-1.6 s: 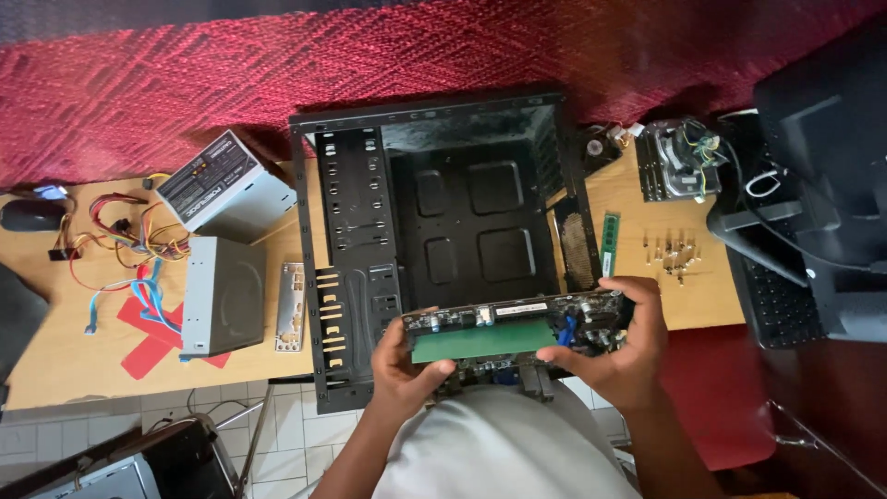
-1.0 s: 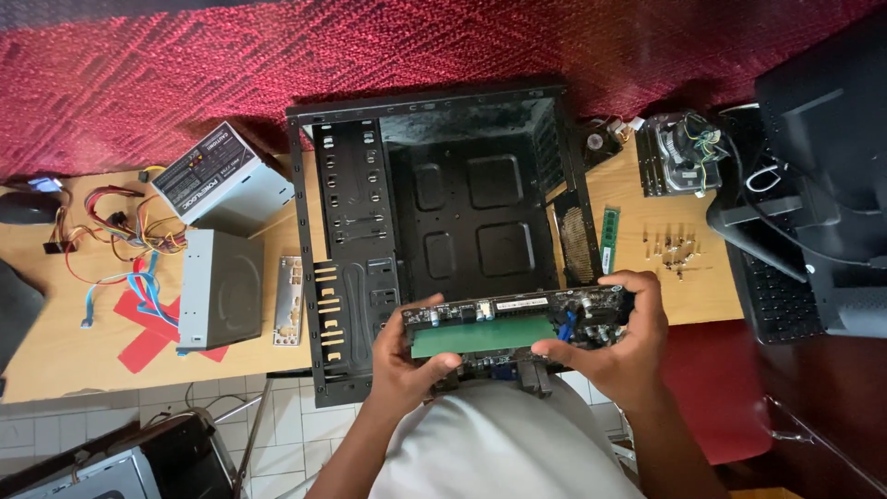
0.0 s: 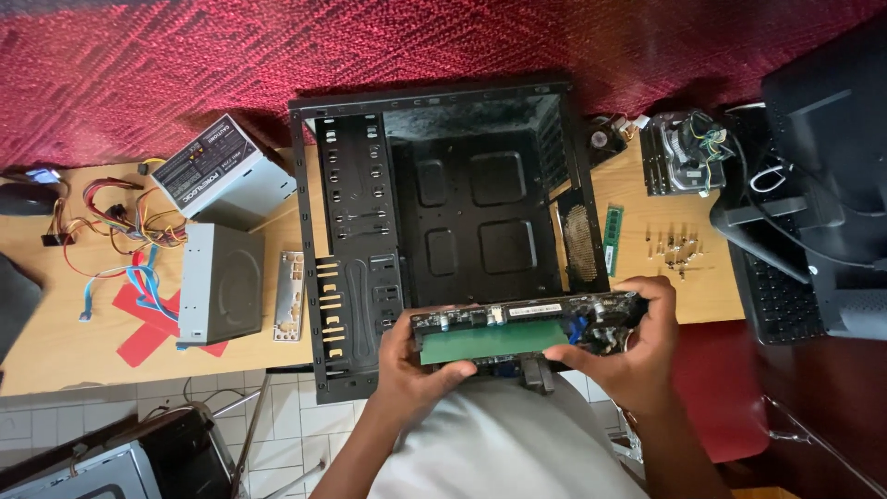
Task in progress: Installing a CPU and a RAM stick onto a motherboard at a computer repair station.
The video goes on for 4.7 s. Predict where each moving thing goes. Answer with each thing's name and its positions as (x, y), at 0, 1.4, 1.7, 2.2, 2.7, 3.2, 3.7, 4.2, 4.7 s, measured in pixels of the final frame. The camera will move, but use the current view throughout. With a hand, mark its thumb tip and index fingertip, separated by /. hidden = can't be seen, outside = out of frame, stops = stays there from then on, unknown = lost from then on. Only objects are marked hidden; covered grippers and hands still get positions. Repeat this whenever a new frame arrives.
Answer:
left hand: (470, 367)/(452, 317) (470, 352)/(438, 330) (468, 360)/(436, 321) (467, 362)/(438, 319) (465, 360)/(436, 318) (462, 356)/(434, 299) (436, 358)/(430, 303) (442, 350)/(437, 303) (429, 353)/(435, 299)
right hand: (556, 353)/(625, 289) (550, 349)/(618, 290) (550, 353)/(615, 288) (667, 326)/(655, 323) (659, 334)/(651, 322) (586, 330)/(603, 286) (557, 351)/(617, 277) (557, 344)/(618, 292) (563, 346)/(622, 285)

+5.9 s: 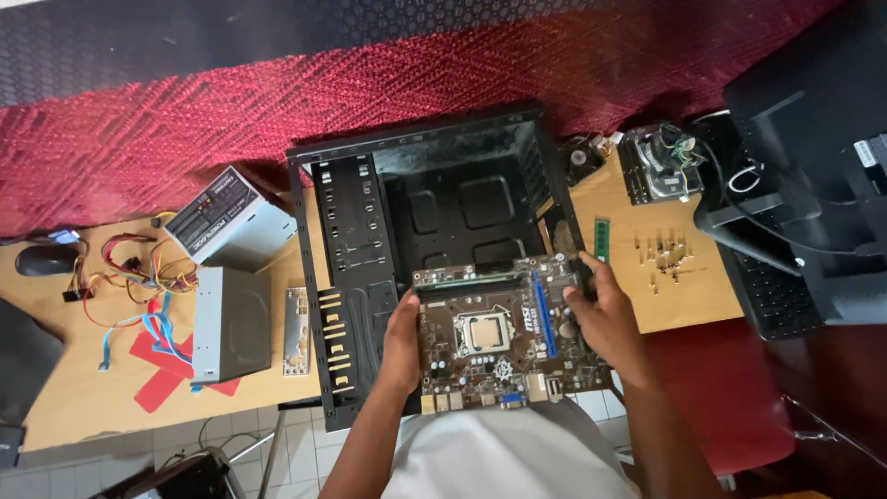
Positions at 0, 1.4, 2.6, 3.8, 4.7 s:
brown motherboard: (507, 335) (507, 338) (490, 327) (490, 333) (495, 338)
green RAM stick: (601, 243) (601, 243) (592, 246) (599, 264) (600, 277)
left hand: (415, 298)/(416, 286) (447, 351)/(406, 325) (444, 353)/(426, 331) (438, 353)/(417, 322) (446, 354)/(433, 325)
right hand: (571, 290)/(584, 255) (549, 279)/(569, 255) (591, 270)/(608, 266) (592, 283)/(603, 283) (598, 293)/(564, 260)

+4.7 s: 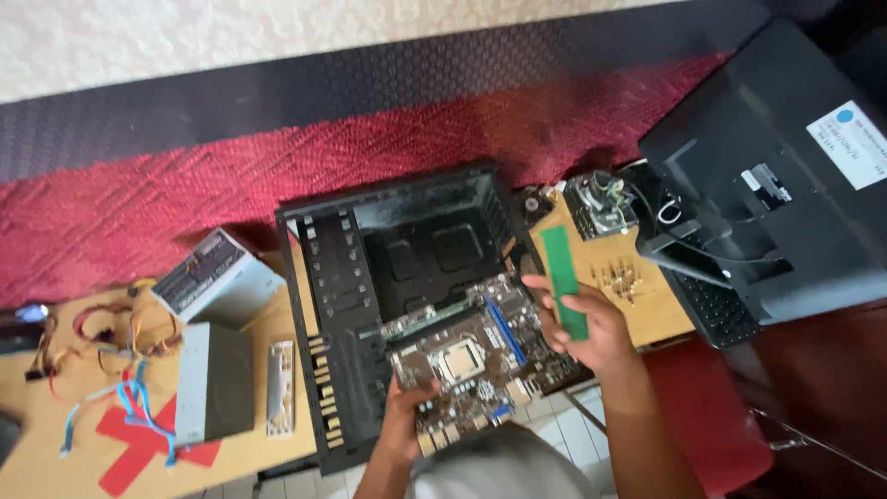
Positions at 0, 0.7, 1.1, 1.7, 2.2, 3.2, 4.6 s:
green RAM stick: (564, 283) (548, 273) (607, 276) (512, 255) (458, 299) (451, 321) (453, 323)
left hand: (437, 381)/(421, 358) (437, 367)/(403, 351) (445, 376)/(423, 357) (447, 383)/(426, 355) (451, 382)/(439, 354) (455, 382)/(441, 354) (464, 388)/(444, 356)
right hand: (565, 298)/(533, 276) (552, 283)/(541, 272) (607, 289)/(585, 273) (525, 268)/(514, 259) (467, 300)/(457, 294) (462, 318)/(448, 316) (457, 322)/(457, 321)

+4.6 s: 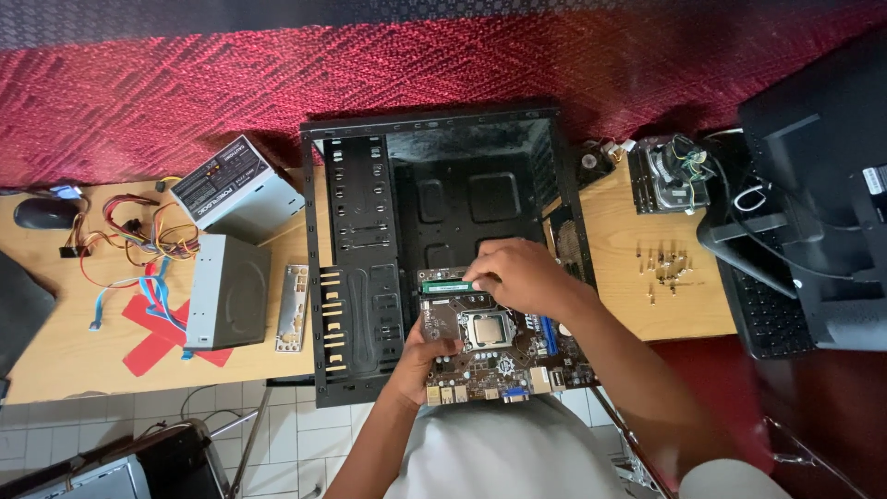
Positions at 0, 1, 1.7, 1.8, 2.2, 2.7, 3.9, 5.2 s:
green RAM stick: (468, 287) (467, 288) (475, 287) (471, 287) (479, 287) (487, 286) (482, 295) (484, 298)
left hand: (468, 352)/(455, 314) (464, 350)/(452, 314) (461, 348)/(451, 311) (461, 348)/(449, 310) (460, 345)/(448, 309) (456, 322)/(439, 291) (441, 307)/(427, 289) (439, 308)/(440, 297)
right hand: (474, 284)/(474, 284) (474, 286)/(471, 284) (496, 267)/(496, 249) (530, 238)/(533, 215) (566, 276)/(589, 247) (555, 286)/(583, 257) (536, 292)/(583, 263) (534, 293)/(582, 265)

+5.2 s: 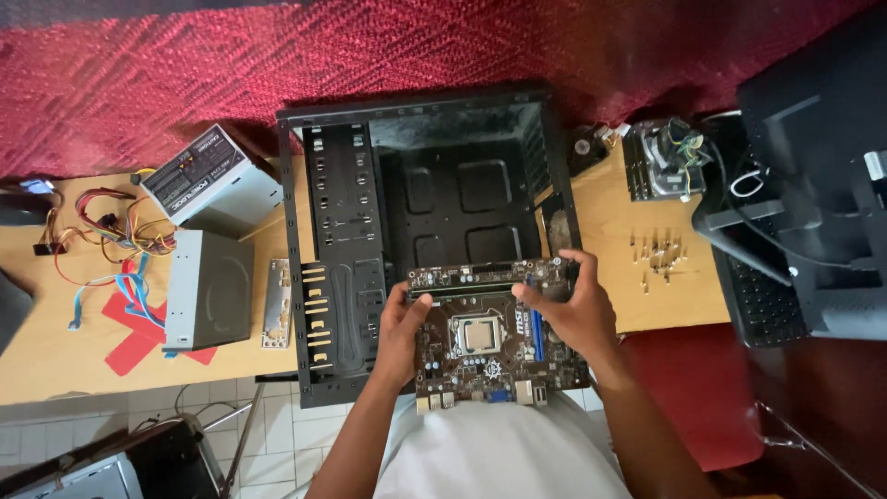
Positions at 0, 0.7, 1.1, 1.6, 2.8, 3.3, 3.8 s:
left hand: (422, 302)/(423, 290) (421, 299)/(415, 283) (438, 284)/(413, 275) (430, 294)/(410, 282) (433, 298)/(410, 289) (417, 292)/(408, 279) (414, 295)/(411, 279)
right hand: (517, 287)/(568, 256) (510, 277)/(564, 245) (511, 281)/(566, 245) (510, 281)/(564, 252) (513, 284)/(563, 252) (533, 273)/(561, 253) (520, 279)/(565, 252)

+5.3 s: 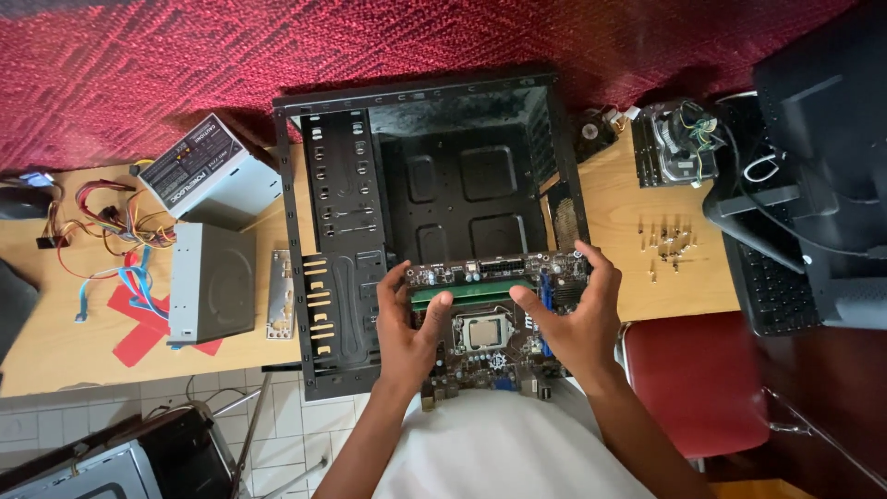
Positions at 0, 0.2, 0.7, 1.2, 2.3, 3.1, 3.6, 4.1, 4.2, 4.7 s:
brown motherboard: (499, 324) (498, 325) (505, 326) (539, 352) (536, 358) (536, 369) (555, 364) (564, 364) (561, 358) (542, 363)
green RAM stick: (473, 297) (472, 299) (473, 316) (499, 389) (490, 395) (498, 409) (515, 409) (527, 406) (522, 398) (514, 387)
left hand: (445, 299)/(406, 265) (444, 309)/(406, 275) (414, 327)/(404, 288) (443, 405)/(421, 340) (459, 417)/(412, 356) (493, 422)/(417, 371) (465, 439)/(424, 358) (463, 439)/(423, 354) (459, 432)/(421, 346) (451, 415)/(418, 335)
right hand: (510, 296)/(577, 243) (515, 300)/(578, 247) (539, 319)/(600, 251) (576, 388)/(663, 309) (568, 396)/(675, 313) (559, 404)/(690, 347) (593, 408)/(692, 320) (611, 398)/(707, 279) (608, 393)/(696, 274) (599, 378)/(646, 268)

